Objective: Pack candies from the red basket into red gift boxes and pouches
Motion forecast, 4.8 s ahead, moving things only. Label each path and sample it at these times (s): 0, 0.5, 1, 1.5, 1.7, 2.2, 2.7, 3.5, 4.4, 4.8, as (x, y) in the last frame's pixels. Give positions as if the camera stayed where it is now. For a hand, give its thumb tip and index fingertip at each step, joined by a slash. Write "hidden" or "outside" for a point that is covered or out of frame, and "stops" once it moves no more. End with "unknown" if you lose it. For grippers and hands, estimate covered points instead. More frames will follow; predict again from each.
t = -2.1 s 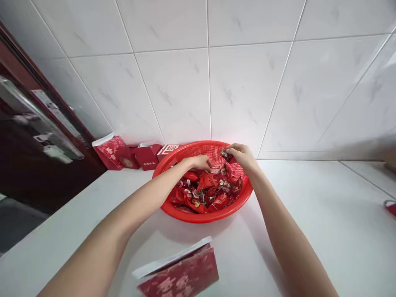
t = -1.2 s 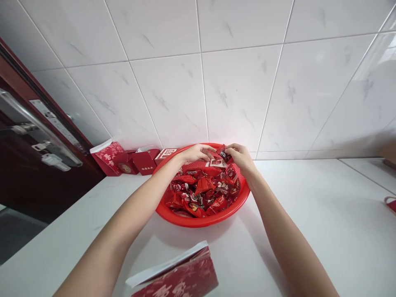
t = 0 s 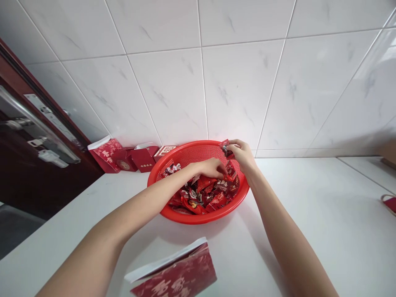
left hand: (222, 177)/(227, 179) (222, 166)/(223, 164) (218, 156)/(219, 153) (215, 153)/(219, 151) (215, 152)/(220, 150) (213, 155)/(220, 147) (218, 150)/(217, 154) (221, 154)/(216, 154) (221, 185)/(223, 184) (218, 162)/(212, 165)
right hand: (227, 148)/(226, 145) (226, 148)/(226, 145) (223, 147)/(226, 145) (222, 148)/(224, 147) (222, 149)/(224, 147) (220, 148)/(225, 147) (223, 146)/(227, 145) (219, 148)/(226, 148) (224, 141)/(224, 146) (222, 142)/(225, 145)

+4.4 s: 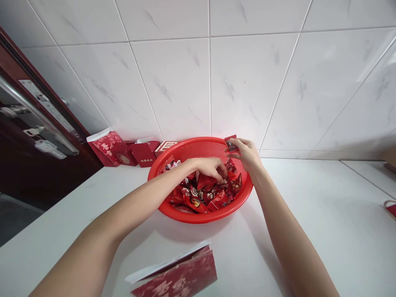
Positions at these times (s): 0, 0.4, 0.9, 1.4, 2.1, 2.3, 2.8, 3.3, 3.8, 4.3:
bunch of red wrapped candies: (232, 146) (232, 146) (231, 146) (232, 147) (232, 147) (231, 147) (232, 147) (228, 145) (220, 152) (223, 150)
left hand: (223, 183)/(224, 183) (221, 160)/(214, 163) (208, 154)/(203, 156) (205, 153)/(201, 155) (207, 154)/(204, 157) (208, 155)/(209, 158) (203, 151)/(213, 153) (207, 146)/(208, 142) (204, 152)/(207, 144) (188, 200)/(205, 186)
right hand: (228, 139)/(227, 144) (226, 139)/(229, 143) (225, 140)/(227, 143) (227, 140)/(226, 142) (226, 140)/(226, 142) (226, 141)/(227, 143) (228, 144)/(231, 145) (227, 139)/(225, 140) (214, 143)/(217, 145) (221, 143)/(224, 143)

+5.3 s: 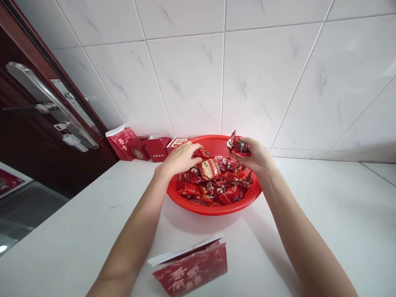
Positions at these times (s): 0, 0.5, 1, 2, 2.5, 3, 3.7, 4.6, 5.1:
bunch of red wrapped candies: (238, 146) (238, 145) (239, 145) (234, 153) stops
left hand: (201, 160)/(203, 154) (220, 199)/(229, 210) (207, 170)/(218, 174) (200, 145)/(205, 149) (190, 164)/(199, 156) (189, 143)/(193, 143) (192, 180)/(193, 178) (205, 167)/(210, 169) (212, 188)/(228, 187)
right hand: (237, 139)/(240, 139) (236, 138)/(240, 140) (237, 137)/(240, 139) (224, 144)/(229, 146) (225, 145)/(227, 148) stops

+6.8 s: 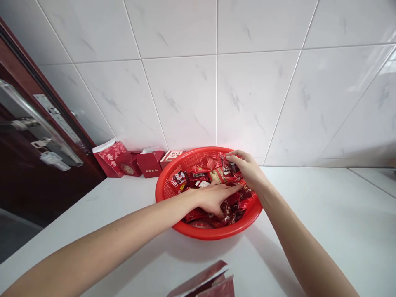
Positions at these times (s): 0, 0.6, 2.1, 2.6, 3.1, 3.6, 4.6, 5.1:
bunch of red wrapped candies: (232, 167) (234, 164) (299, 207) (297, 213) (295, 212) (296, 214) stops
left hand: (222, 219)/(245, 184) (223, 222)/(243, 186) (237, 219)/(260, 201) (236, 214)/(248, 191) (209, 228)/(220, 192) (213, 241)/(226, 197) (215, 182)/(214, 163) (218, 240)/(222, 230)
right hand: (226, 157)/(226, 158) (231, 154)/(232, 155) (296, 190)/(297, 197) (294, 199)/(300, 204) (288, 199)/(295, 203) (292, 201)/(293, 204) (291, 201)/(291, 204) (291, 202)/(289, 203)

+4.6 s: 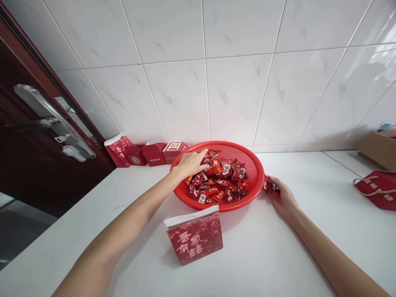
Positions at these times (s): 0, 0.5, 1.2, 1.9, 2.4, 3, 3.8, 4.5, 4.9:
red floral gift pouch with white top edge: (195, 236) (195, 236) (195, 236) (195, 236) (195, 236) (195, 236) (195, 236) (200, 235) (204, 236)
bunch of red wrapped candies: (271, 186) (271, 186) (277, 178) (236, 156) (231, 163) (219, 164) (213, 166) (220, 162) (207, 195)
left hand: (208, 165)/(207, 151) (210, 205)/(214, 200) (202, 198)/(206, 197) (190, 173)/(199, 176) (208, 175)/(207, 167) (212, 174)/(210, 163) (212, 174)/(211, 155) (178, 230)/(196, 225) (193, 221)/(195, 229)
right hand: (267, 176)/(268, 178) (267, 177)/(266, 178) (275, 170)/(276, 171) (231, 146)/(233, 147) (225, 151)/(227, 153) (216, 160)/(216, 156) (213, 164)/(214, 157) (222, 162)/(221, 148) (214, 197)/(206, 173)

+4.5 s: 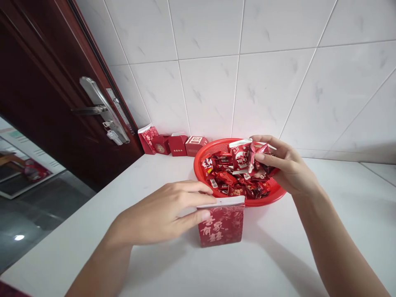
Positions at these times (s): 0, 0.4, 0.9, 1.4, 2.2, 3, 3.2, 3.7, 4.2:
red floral gift pouch with white top edge: (221, 222) (223, 225) (223, 227) (225, 226) (225, 230) (232, 234) (232, 235) stops
bunch of red wrapped candies: (251, 156) (241, 183) (240, 190) (240, 190) (240, 215) (247, 215) (248, 209) (237, 205) (246, 220)
left hand: (208, 211)/(223, 211) (220, 207)/(220, 214) (213, 213)/(225, 212) (217, 224)/(227, 207) (226, 243)/(227, 219) (221, 219)/(228, 227) (213, 225)/(221, 229) (215, 231)/(233, 222) (211, 226)/(240, 214)
right hand: (254, 155)/(251, 142) (248, 186)/(240, 164) (243, 192)/(232, 172) (245, 191)/(235, 171) (243, 214)/(227, 209) (249, 216)/(235, 212) (249, 208)/(237, 201) (241, 208)/(236, 203) (246, 215)/(238, 225)

